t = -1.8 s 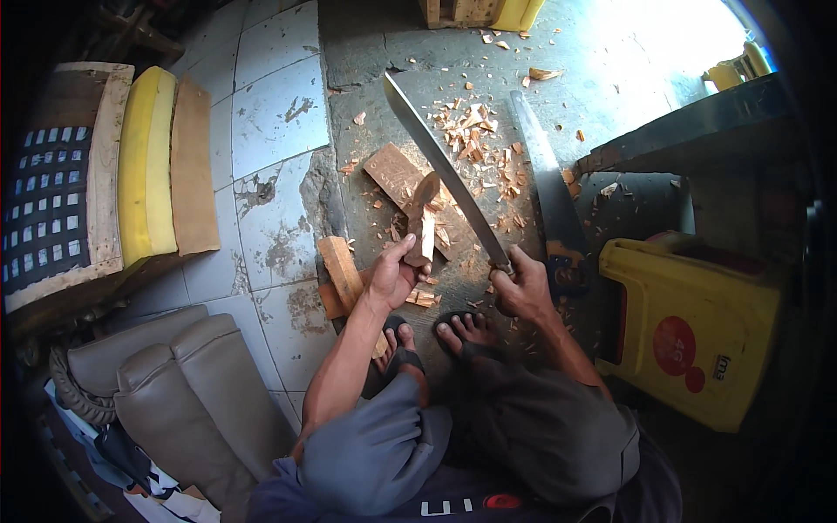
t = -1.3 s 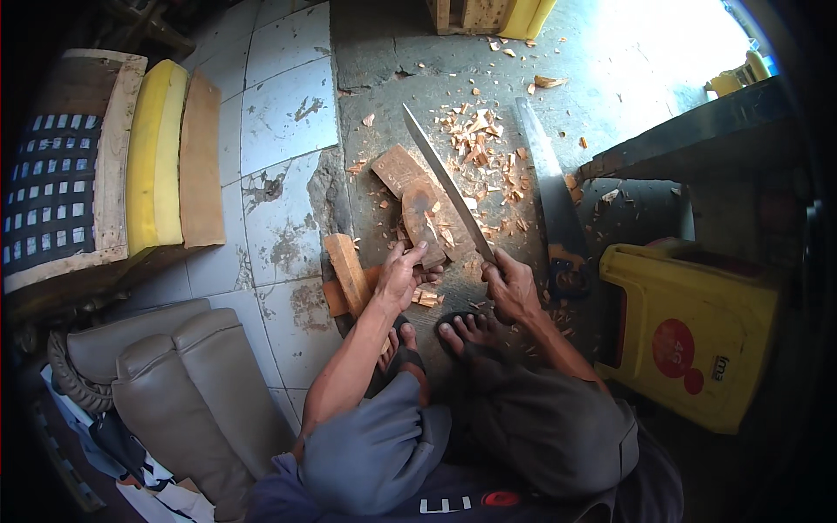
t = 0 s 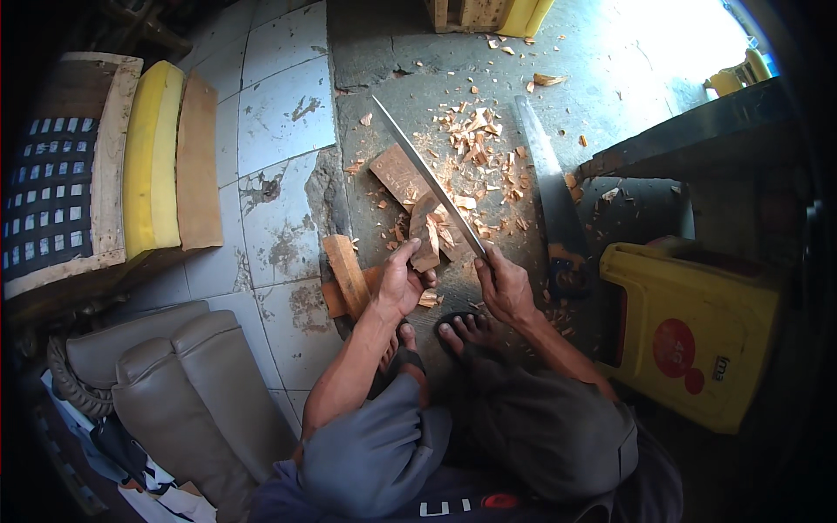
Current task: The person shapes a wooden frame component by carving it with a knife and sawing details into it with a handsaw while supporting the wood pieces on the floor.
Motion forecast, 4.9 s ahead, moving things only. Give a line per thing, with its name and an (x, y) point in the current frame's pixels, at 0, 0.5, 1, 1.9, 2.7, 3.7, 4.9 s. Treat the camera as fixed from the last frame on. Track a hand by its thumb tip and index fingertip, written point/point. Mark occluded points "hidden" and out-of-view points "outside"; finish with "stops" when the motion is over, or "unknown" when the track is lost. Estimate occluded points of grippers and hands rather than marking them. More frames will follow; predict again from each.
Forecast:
long machete knife: (437, 187) (452, 195) (519, 204) (509, 212) stops
blue-handled handsaw: (552, 194) (552, 194) (552, 194) (552, 197) (617, 320) (522, 418) (467, 349)
curved wooden piece: (424, 231) (427, 235) (424, 224) (430, 234) (422, 176) (365, 170) (416, 174)
left hand: (413, 239)/(426, 243) (421, 245)/(427, 243) (426, 248)/(416, 235) (428, 215)/(414, 184) (393, 186)/(388, 159) (334, 191)/(326, 163) (385, 185)/(386, 177)
right hand: (479, 262)/(480, 241) (478, 265)/(475, 261) (528, 266)/(540, 242) (553, 291)/(566, 257) outside/(707, 432) (517, 455)/(563, 405) (461, 400)/(487, 361)

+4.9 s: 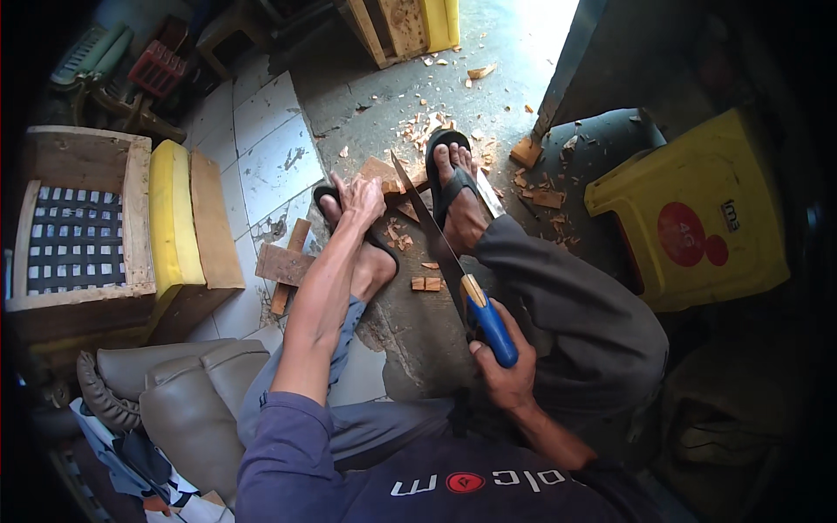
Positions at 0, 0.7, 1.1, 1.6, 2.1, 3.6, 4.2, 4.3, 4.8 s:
blue-handled handsaw: (447, 261) (447, 256) (443, 259) (442, 257) (431, 252) (453, 281) (427, 229) (441, 272) (411, 194)
left hand: (375, 198)/(375, 193) (391, 200)/(385, 180) (391, 198)/(381, 187) (385, 185)/(381, 181) (389, 186)/(383, 179) (378, 186)/(373, 179) (385, 186)/(377, 181) (384, 188)/(376, 181) (384, 195)/(378, 183)
right hand: (477, 347)/(492, 302) (473, 347)/(489, 302) (468, 348)/(483, 303) (465, 348)/(481, 302) (458, 343)/(469, 297) (470, 353)/(481, 304) (455, 316)/(463, 271) (466, 330)/(472, 283) (441, 289)/(448, 245)

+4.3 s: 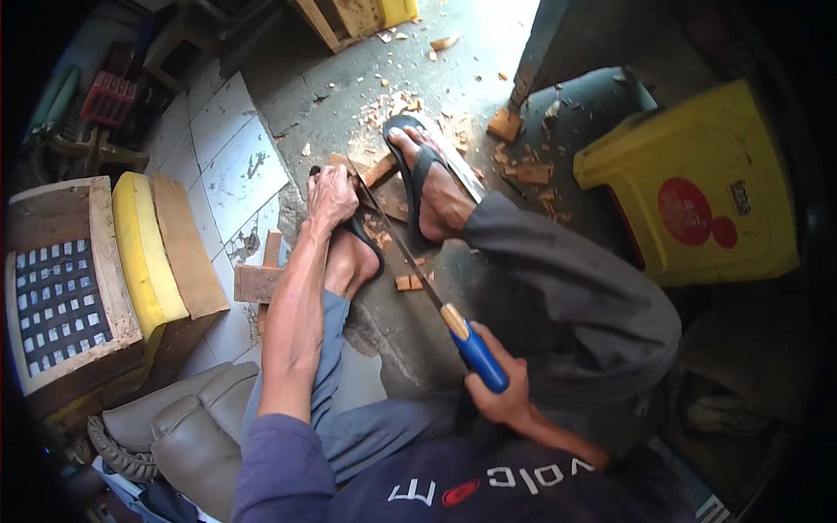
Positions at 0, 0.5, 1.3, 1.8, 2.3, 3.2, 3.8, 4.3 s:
blue-handled handsaw: (424, 280) (380, 193) (401, 231) (411, 239) (478, 175) (415, 237) (422, 244) (414, 243)
curved wooden piece: (374, 175) (381, 170) (377, 173) (379, 170) (414, 234) (376, 176) (379, 175) (366, 179)
left hand: (355, 181)/(345, 175) (356, 189)/(348, 178) (350, 191)/(342, 175) (352, 183)/(346, 171) (389, 214)/(373, 215) (358, 201)/(348, 188) (356, 194)/(350, 177) (356, 193)/(343, 177)
right hand: (458, 337)/(459, 287) (427, 294)/(428, 244) (439, 312)/(442, 267) (443, 306)/(446, 264) (531, 298)/(540, 234) (466, 331)/(471, 279) stops

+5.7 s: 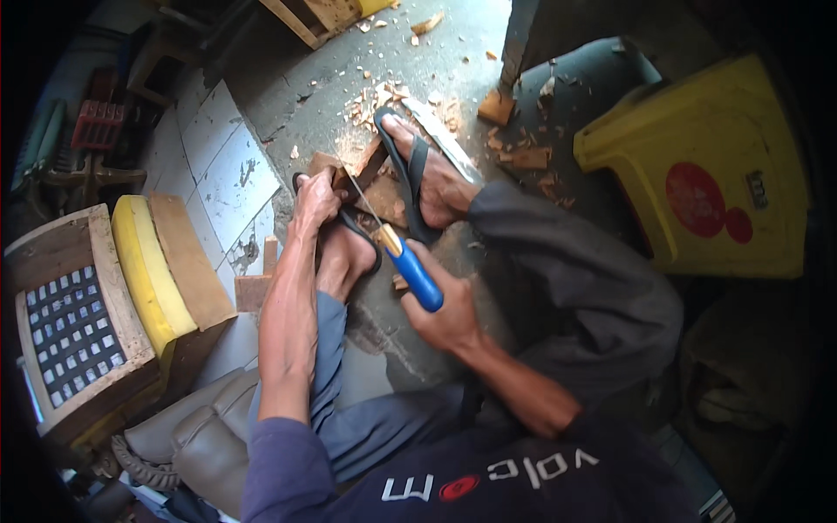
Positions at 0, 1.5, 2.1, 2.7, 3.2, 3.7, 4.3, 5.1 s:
blue-handled handsaw: (375, 217) (385, 240) (414, 265) (415, 257) (367, 190) (403, 255) (402, 254) (377, 218)
right hand: (420, 318)/(418, 264) (422, 287)/(423, 241) (449, 333)/(452, 282) (443, 314)/(435, 264) (418, 280)/(415, 234) (432, 289)/(429, 243) (452, 320)/(448, 268) (468, 343)/(467, 294)

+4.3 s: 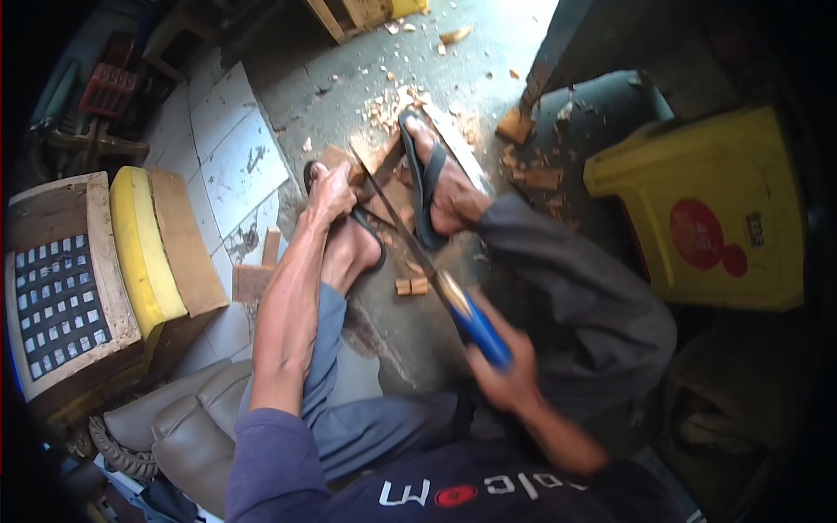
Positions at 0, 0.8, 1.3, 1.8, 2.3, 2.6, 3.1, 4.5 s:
blue-handled handsaw: (421, 258) (400, 219) (421, 244) (432, 263) (409, 213) (410, 212) (453, 250) (438, 232)
right hand: (463, 329)/(465, 277) (475, 353)/(480, 305) (462, 313)/(461, 266) (455, 328)/(459, 274) (435, 303)/(436, 250) (443, 312)/(448, 262) (487, 331)/(495, 264) (494, 313)/(487, 281)

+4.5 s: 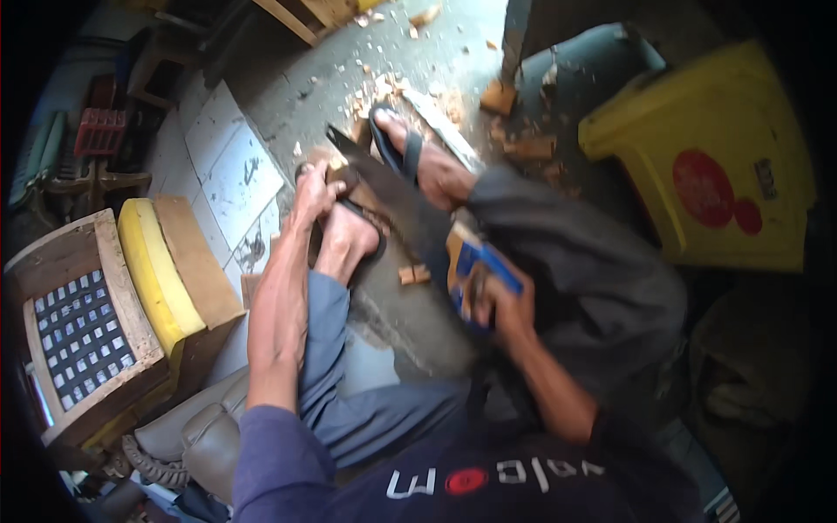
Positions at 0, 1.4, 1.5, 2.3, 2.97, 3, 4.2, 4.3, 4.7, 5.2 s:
long machete knife: (447, 132) (470, 106) (436, 62) (346, 172) (323, 127) (322, 110) (323, 154) (305, 144) (314, 152) (314, 145)
blue-handled handsaw: (416, 220) (495, 122) stops
curved wooden piece: (345, 177) (330, 174) (334, 175) (325, 182) (330, 186) (333, 181) (330, 197) (334, 190) (336, 201) (334, 193)
left hand: (341, 186)/(329, 168) (324, 169)/(307, 158) (329, 176)/(307, 159) (333, 184)/(302, 178) (327, 198)/(305, 181) (331, 196)/(309, 178) (330, 206)/(315, 188) (331, 203)/(318, 186) (332, 211)/(317, 188) (338, 204)/(310, 186)
right hand: (487, 293)/(477, 261) (488, 150)/(494, 131) (483, 116)/(486, 94) (380, 210)/(384, 202) (362, 192)/(367, 182) (365, 196)/(369, 183) (364, 208)/(371, 202) (370, 212)/(375, 206) stops

